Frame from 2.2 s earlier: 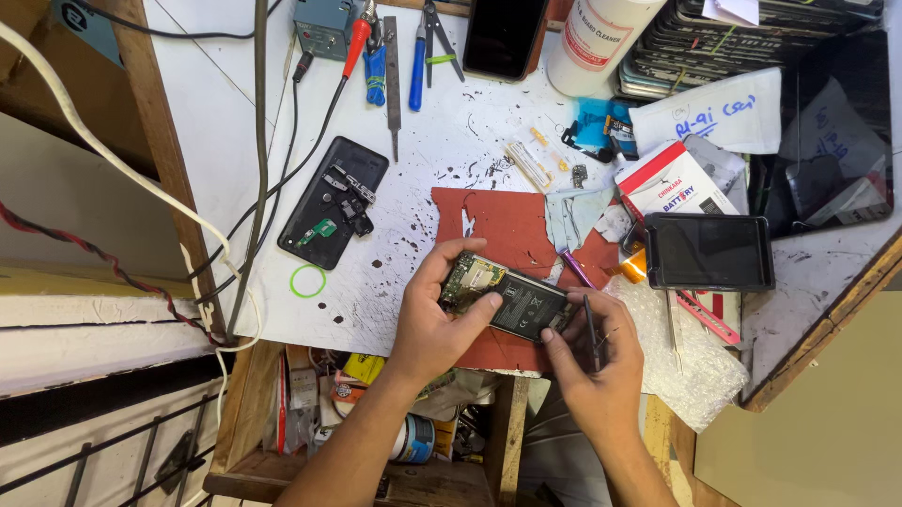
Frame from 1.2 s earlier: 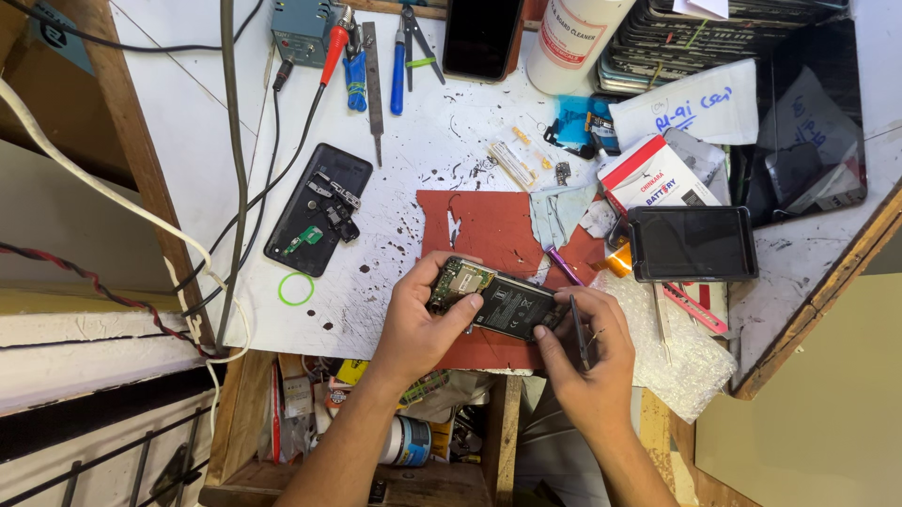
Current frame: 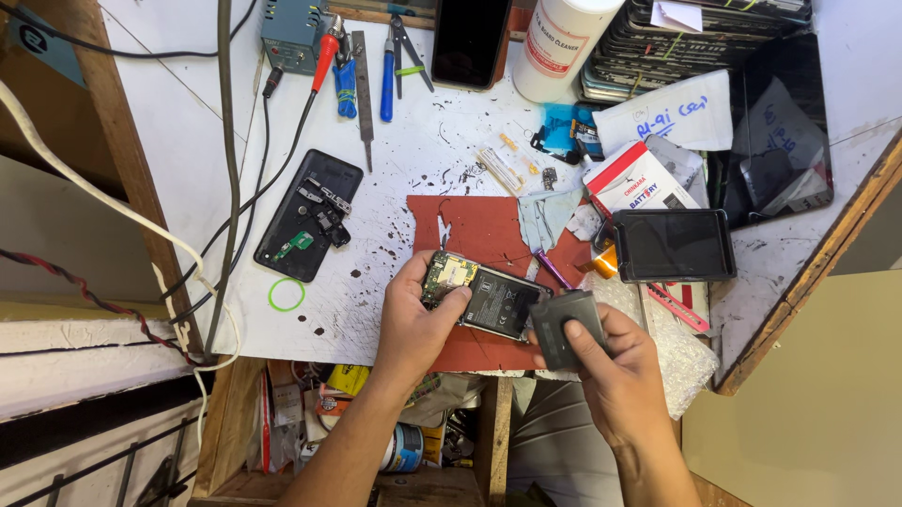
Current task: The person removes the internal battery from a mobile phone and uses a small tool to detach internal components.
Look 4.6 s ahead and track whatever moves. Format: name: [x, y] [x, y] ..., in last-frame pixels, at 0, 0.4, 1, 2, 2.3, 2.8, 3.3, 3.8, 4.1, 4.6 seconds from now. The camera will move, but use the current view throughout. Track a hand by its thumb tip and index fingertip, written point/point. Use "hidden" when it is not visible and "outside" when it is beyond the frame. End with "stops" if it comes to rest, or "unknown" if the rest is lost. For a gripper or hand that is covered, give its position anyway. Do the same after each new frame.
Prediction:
black and orange phone battery: [568, 331] [570, 336] [557, 349] [497, 353] [497, 353] [496, 352] [504, 339] [499, 333] [497, 332] [506, 313]
left hand: [466, 290]/[464, 269] [467, 290]/[465, 269] [465, 319]/[464, 236] [456, 304]/[464, 251] [459, 303]/[464, 252] [464, 301]/[462, 258] [459, 278]/[458, 251] [465, 282]/[454, 251] [461, 282]/[453, 247] [458, 340]/[438, 259]
right hand: [573, 325]/[560, 308] [560, 341]/[554, 313] [549, 343]/[548, 304] [482, 349]/[476, 323] [483, 347]/[476, 324] [481, 348]/[478, 329] [478, 375]/[500, 305] [491, 369]/[487, 302] [507, 359]/[487, 299] [528, 339]/[502, 291]

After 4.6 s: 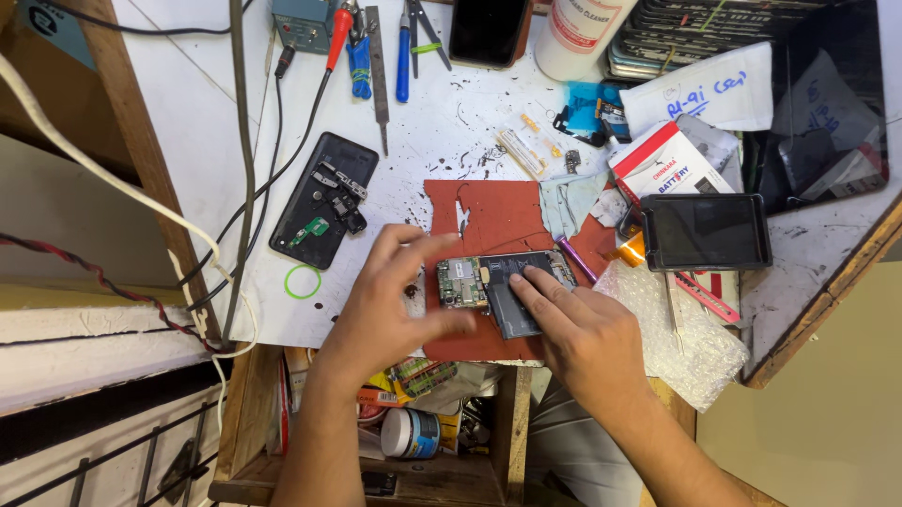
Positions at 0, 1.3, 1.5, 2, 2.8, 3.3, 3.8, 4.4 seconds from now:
opened black smartphone: [502, 280] [501, 276] [499, 268] [506, 259] [491, 253] stops
black and orange phone battery: [521, 299] [531, 268] [531, 259] [535, 246] [531, 234] stops
purple precision screwdriver: [576, 261] [609, 233] [689, 246] [690, 277] [573, 253] stops
black rectangular phone tray: [706, 231] [707, 213] [712, 201] [705, 205] stops
bubble wrap sheet: [676, 338] [687, 345] [627, 322] [655, 341] stops
left hand: [473, 326]/[452, 242] [474, 282]/[484, 264] [477, 276]/[481, 257] [487, 270]/[483, 249] stops
right hand: [544, 325]/[518, 276] [601, 256]/[611, 253] [674, 247]/[680, 249] [688, 282]/[708, 262] [554, 258]/[582, 246] [557, 255]/[581, 244] [551, 248]/[578, 237] [552, 248]/[577, 237]

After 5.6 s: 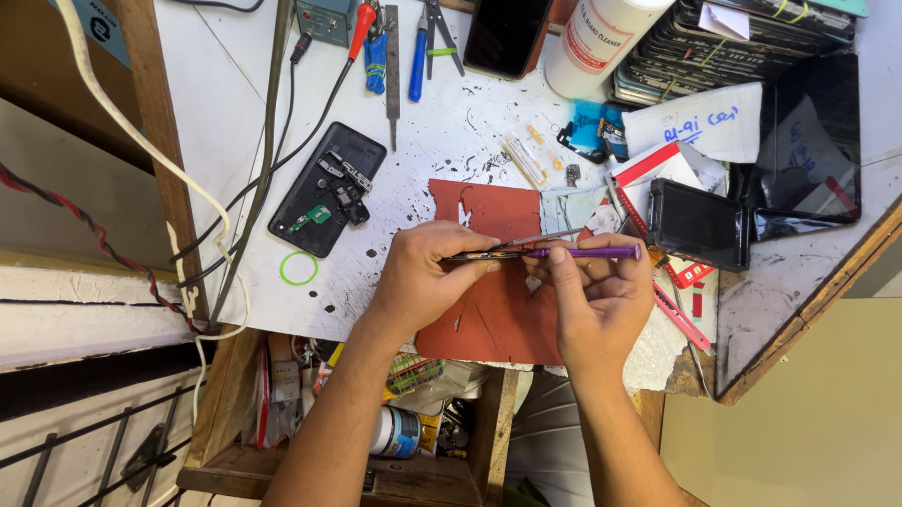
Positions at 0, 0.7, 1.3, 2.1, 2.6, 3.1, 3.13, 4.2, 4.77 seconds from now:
opened black smartphone: [496, 255] [496, 256] [497, 256] [506, 252] [509, 254] [526, 224] [530, 219] [498, 293] [500, 289]
black and orange phone battery: [538, 239] [536, 240] [537, 239] [538, 237] [539, 245] [591, 209] [595, 205] [553, 290] [557, 291]
purple precision screwdriver: [578, 252] [576, 252] [574, 254] [665, 265] [574, 250] [636, 248] [641, 245] [587, 338] [589, 339]
left hand: [490, 266]/[491, 244] [488, 267]/[491, 245] [489, 268]/[490, 245] [490, 263]/[491, 240] [490, 269]/[491, 246] [492, 263]/[464, 178] [493, 262]/[465, 181] [490, 263]/[471, 242] [519, 279]/[473, 226]
right hand: [558, 253]/[583, 244] [557, 253]/[584, 245] [556, 255]/[583, 244] [660, 258]/[677, 247] [531, 269]/[531, 245] [562, 245]/[580, 235] [568, 243]/[590, 237] [531, 324]/[561, 326] [533, 327]/[556, 326]

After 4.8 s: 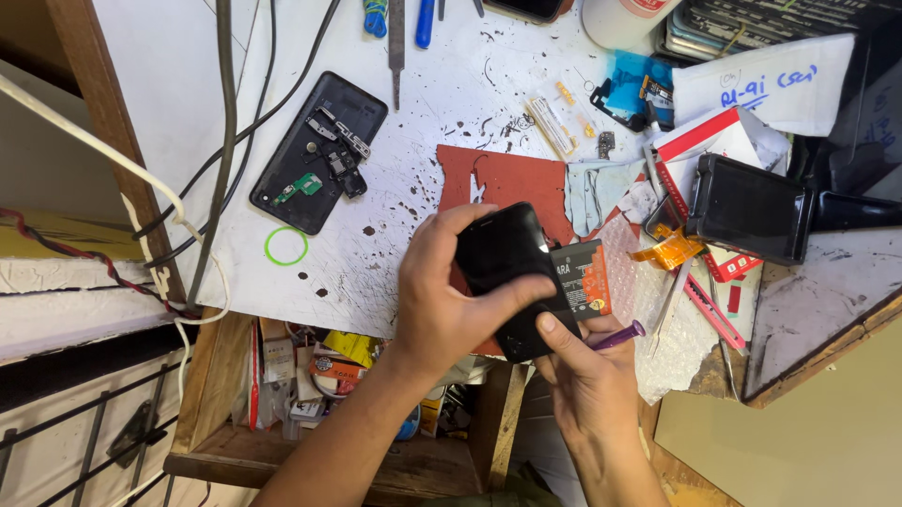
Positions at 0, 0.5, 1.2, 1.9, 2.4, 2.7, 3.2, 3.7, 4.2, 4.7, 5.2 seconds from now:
opened black smartphone: [516, 282] [511, 289] [514, 301] [516, 306] [535, 308] [534, 309] [534, 311] [534, 294] [532, 295] [536, 295] [530, 290]
black and orange phone battery: [579, 280] [571, 286] [586, 303] [576, 358] [564, 389] [565, 390] [568, 389] [594, 293] [593, 292] [605, 307] [604, 288]
purple precision screwdriver: [613, 338] [609, 342] [612, 361] [632, 441] [600, 452] [600, 453] [602, 453] [629, 352] [630, 355] [638, 365] [628, 332]
left hand: [542, 278]/[489, 212] [460, 223]/[479, 210] [449, 242]/[479, 222] [446, 243]/[493, 207] [451, 253]/[514, 216] [451, 253]/[517, 216] [455, 254]/[514, 219] [477, 239]/[492, 239] [472, 235]/[489, 242] [475, 248]/[501, 240] [478, 265]/[499, 241]
right hand: [549, 320]/[576, 320] [545, 331]/[578, 325] [549, 350]/[554, 338] [558, 360]/[586, 340] [562, 397]/[590, 347] [566, 393]/[591, 348] [563, 391]/[593, 347] [566, 331]/[599, 352] [564, 332]/[600, 342] [564, 339]/[584, 337] [570, 331]/[604, 326]

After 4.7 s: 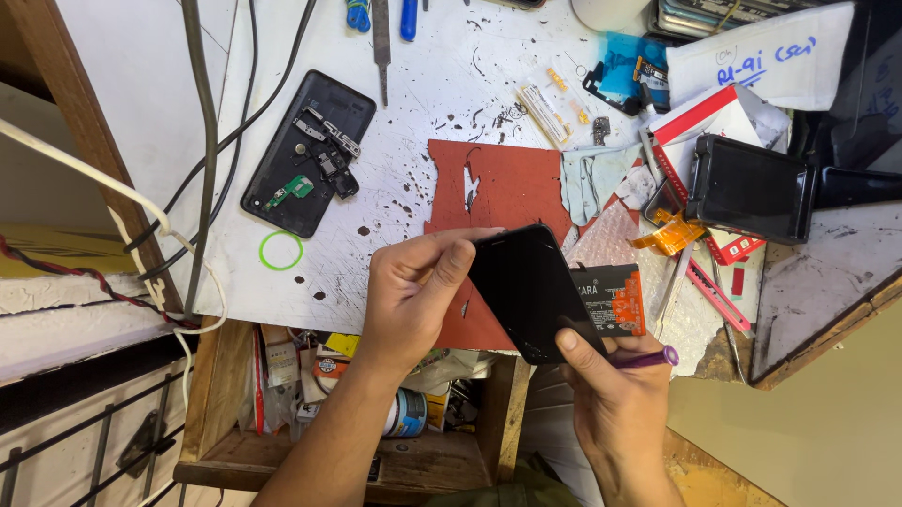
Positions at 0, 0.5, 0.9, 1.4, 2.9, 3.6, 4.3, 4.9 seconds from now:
opened black smartphone: [536, 293] [530, 288] [529, 289] [527, 291] [514, 300] [547, 330] stops
black and orange phone battery: [607, 301] [606, 282] [603, 283] [601, 294] [585, 297] [574, 397] stops
purple precision screwdriver: [643, 361] [632, 326] [631, 328] [638, 342] [630, 343] [623, 460] stops
left hand: [469, 250]/[496, 239] [473, 267]/[494, 241] [471, 269]/[493, 242] [490, 284]/[491, 237] [492, 289]/[494, 268] [485, 313]/[501, 300] [488, 312]/[502, 308] [489, 321]/[502, 311]
right hand: [567, 336]/[586, 333] [573, 327]/[607, 320] [572, 328]/[605, 318] [565, 331]/[576, 313] [552, 339]/[561, 313] [608, 399]/[602, 354] [604, 397]/[600, 350] [613, 418]/[604, 356]

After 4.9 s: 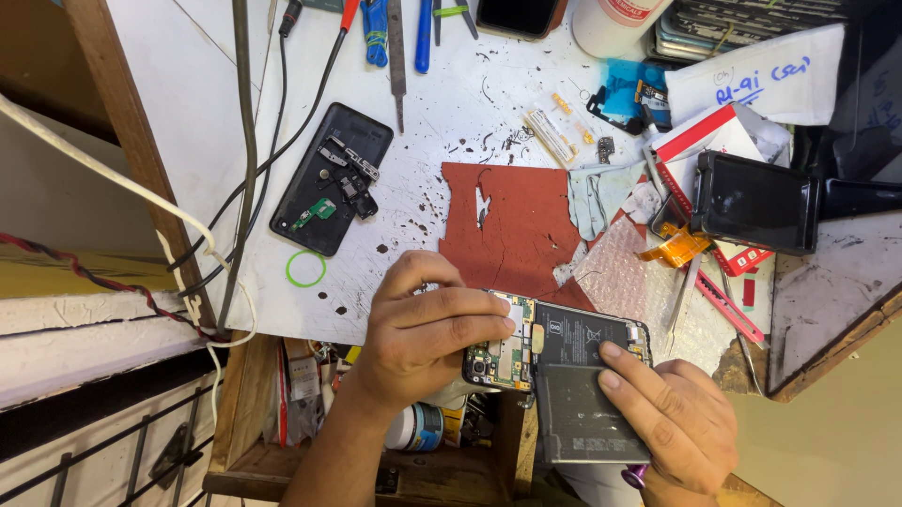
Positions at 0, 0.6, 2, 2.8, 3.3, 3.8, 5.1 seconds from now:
opened black smartphone: [554, 345] [564, 340] [562, 341] [538, 323] [541, 315] [539, 314] [592, 313]
black and orange phone battery: [591, 414] [597, 411] [596, 411] [609, 323] [606, 303] [610, 312] [583, 381]
purple precision screwdriver: [636, 475] [645, 472] [644, 472] [651, 376] [649, 364] [654, 373] [627, 439]
left hand: [499, 335]/[510, 325] [513, 361]/[523, 355] [511, 365]/[520, 356] [517, 330]/[488, 238] [461, 266]/[457, 210] [457, 266]/[456, 217] [520, 349]/[511, 338]
right hand: [624, 430]/[613, 369] [631, 426]/[623, 365] [624, 416]/[618, 363] [579, 360]/[592, 339] [585, 348]/[616, 358] [582, 347]/[619, 364] [622, 369]/[612, 346]

